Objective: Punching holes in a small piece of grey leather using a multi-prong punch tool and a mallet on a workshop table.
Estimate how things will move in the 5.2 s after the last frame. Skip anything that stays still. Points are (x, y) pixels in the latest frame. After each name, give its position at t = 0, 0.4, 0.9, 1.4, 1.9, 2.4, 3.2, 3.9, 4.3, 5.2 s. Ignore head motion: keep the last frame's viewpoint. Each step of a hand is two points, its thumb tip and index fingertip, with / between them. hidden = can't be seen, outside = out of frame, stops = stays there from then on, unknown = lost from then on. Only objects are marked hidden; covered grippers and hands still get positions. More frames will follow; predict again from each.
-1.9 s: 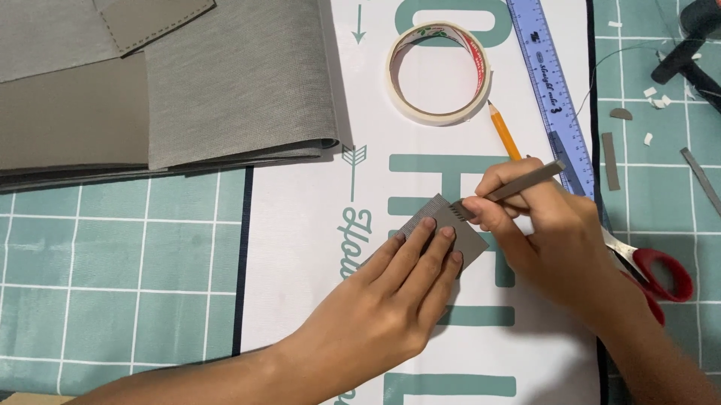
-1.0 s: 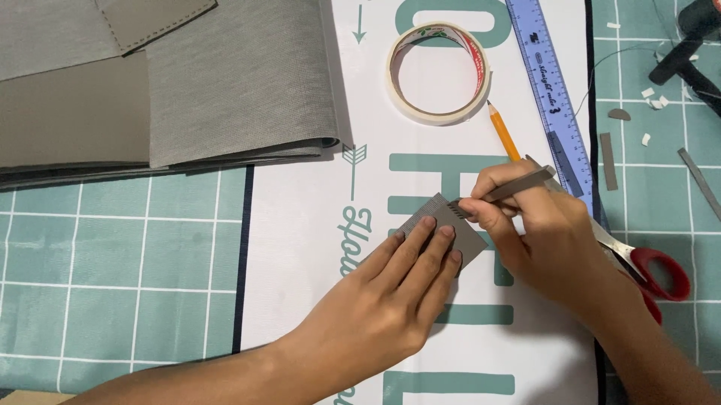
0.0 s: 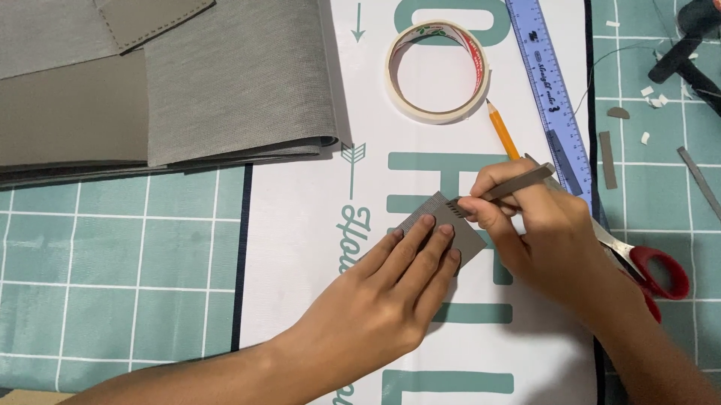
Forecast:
small grey leather piece: (419, 249) (419, 249) (419, 249) (419, 249) (419, 249) (420, 245) (408, 205) (410, 200) (409, 201) (413, 205)
metal multi-prong punch: (502, 190) (504, 189) (499, 195) (497, 197) (498, 197) (497, 200) (470, 214) (454, 201) (439, 194) (393, 200)
left hand: (431, 282)/(453, 254) (432, 282)/(453, 254) (432, 282)/(453, 256) (433, 280)/(452, 254) (434, 279)/(451, 255) (432, 276)/(448, 256) (416, 238)/(439, 216) (464, 209)/(454, 206) (450, 198)/(434, 208) (402, 202)/(390, 217)
right hand: (472, 198)/(479, 199) (473, 198)/(482, 198) (469, 201)/(478, 203) (468, 205)/(475, 205) (469, 205)/(475, 204) (464, 209)/(477, 206) (443, 237)/(457, 217) (515, 218)/(483, 224) (524, 216)/(476, 217) (499, 240)/(454, 248)

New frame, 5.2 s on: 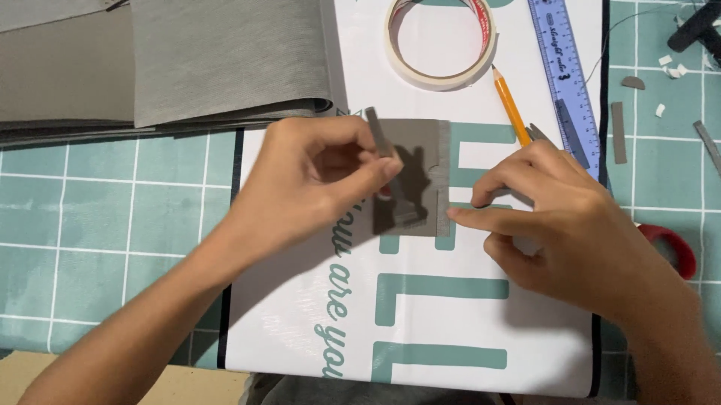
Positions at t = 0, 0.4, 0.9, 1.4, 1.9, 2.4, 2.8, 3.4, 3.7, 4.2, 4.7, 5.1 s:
metal multi-prong punch: (389, 166) (447, 191) (457, 177) (451, 178) (451, 177) (450, 179) (448, 180) (451, 198) (451, 205) stops
left hand: (398, 168)/(384, 184) (449, 196)/(449, 188) (363, 213)/(387, 205) (353, 236)/(384, 217) stops
right hand: (499, 214)/(452, 220) (447, 223)/(444, 202) (439, 216)/(452, 208) (434, 215)/(443, 209) (432, 214)/(444, 209) (431, 214)/(441, 208) (429, 214)/(447, 211) (428, 235)/(446, 221) (426, 237)/(431, 228) stops

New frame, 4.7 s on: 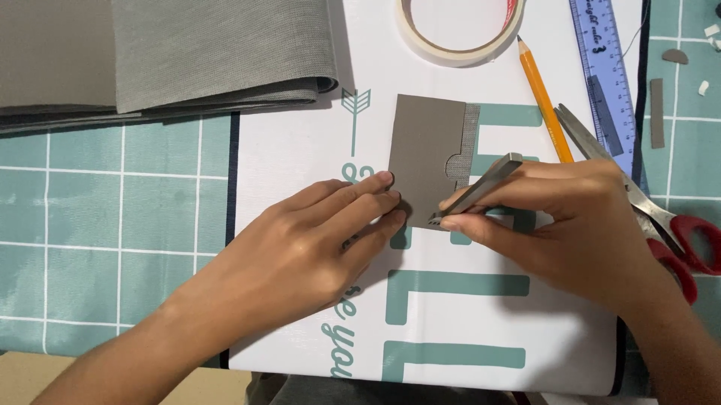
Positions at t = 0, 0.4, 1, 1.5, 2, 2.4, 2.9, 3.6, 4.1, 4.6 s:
metal multi-prong punch: (474, 192) (471, 195) (472, 194) (468, 196) (471, 194) (471, 199) (474, 218) (481, 207) (470, 205) (468, 209)
left hand: (365, 227)/(397, 211) (363, 226)/(397, 210) (364, 225)/(398, 209) (362, 229)/(397, 210) (364, 226)/(398, 211) (368, 226)/(397, 212) (394, 228)/(402, 222) (404, 247)/(415, 227) (399, 239)/(414, 224) (425, 230)/(426, 225)

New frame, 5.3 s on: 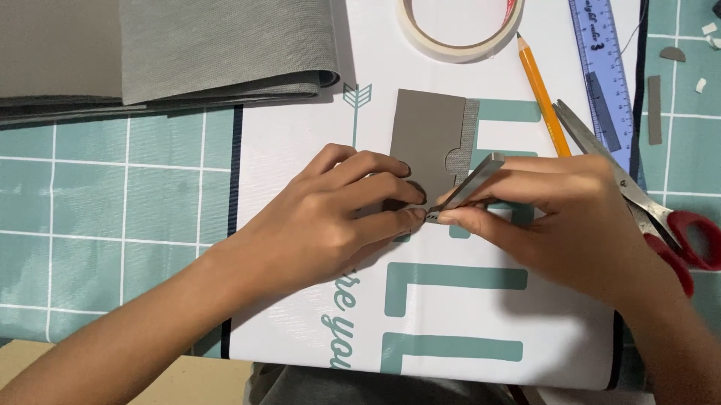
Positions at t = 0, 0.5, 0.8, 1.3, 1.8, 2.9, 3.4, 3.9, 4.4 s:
metal multi-prong punch: (465, 189) (474, 189) (471, 186) (465, 191) (465, 184) (468, 181) (466, 204) (469, 212) (478, 224)
left hand: (409, 222)/(415, 219) (407, 222)/(416, 217) (405, 223)/(416, 215) (398, 240)/(406, 220) (386, 226)/(391, 214) (387, 241)/(405, 217) (388, 240)/(405, 218) (448, 247)/(459, 184) (456, 235)/(458, 218)
right hand: (443, 217)/(459, 214) (448, 217)/(455, 215) (444, 219)/(455, 212) (441, 219)/(446, 214) (443, 216)/(446, 211) (448, 214)/(455, 210) (443, 222)/(435, 210) (447, 218)/(444, 212) (490, 208)/(486, 185)

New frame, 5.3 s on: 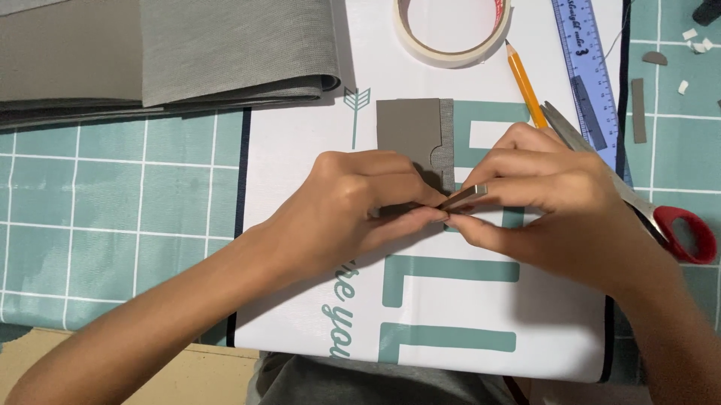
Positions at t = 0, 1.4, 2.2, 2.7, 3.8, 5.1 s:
metal multi-prong punch: (460, 200) (460, 202) (459, 203) (455, 182) (453, 191) (458, 210)
black mallet: (709, 13) (709, 13) (709, 13) (709, 13) (709, 13) outside
left hand: (441, 214)/(440, 209) (436, 215)/(424, 211) (425, 223)/(431, 211) (407, 212)/(428, 202) (411, 200)/(426, 195) (456, 230)/(448, 215)
right hand: (447, 220)/(458, 212) (438, 217)/(471, 218) (438, 214)/(448, 196) (428, 207)/(442, 195) (425, 214)/(438, 208) outside

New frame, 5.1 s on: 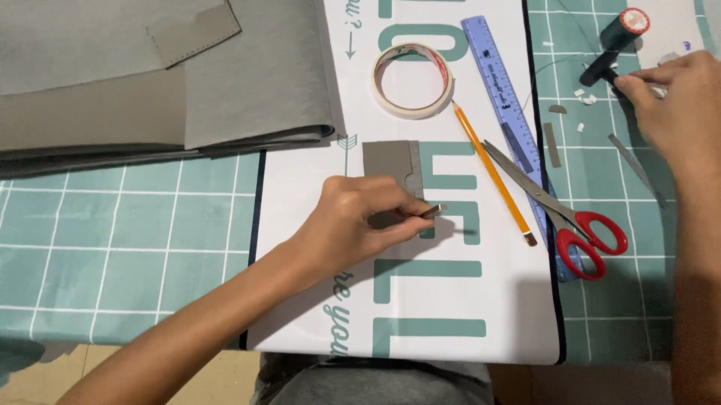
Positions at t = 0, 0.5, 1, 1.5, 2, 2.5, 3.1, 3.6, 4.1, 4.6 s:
black mallet: (615, 81) (647, 49) (667, 87) (638, 95) (517, 183) (643, 81) (675, 77) (683, 66) (610, 112) (505, 208)
thin white paper strip: hidden hidden hidden (666, 113) (625, 111) (594, 109) (624, 111) (598, 134) stops
left hand: (429, 226)/(423, 215) (428, 225)/(419, 215) (428, 224)/(417, 216) (424, 226)/(414, 218) (424, 225)/(411, 219) (423, 225)/(411, 221) stops
right hand: (622, 82)/(640, 77) (644, 62)/(651, 52) (658, 63)/(657, 55) (631, 111)/(638, 88) (498, 185)/(499, 172) (603, 104)/(608, 93) (637, 105)/(639, 98) (637, 83)/(641, 88) (606, 131)/(602, 115) (477, 216)/(473, 195)

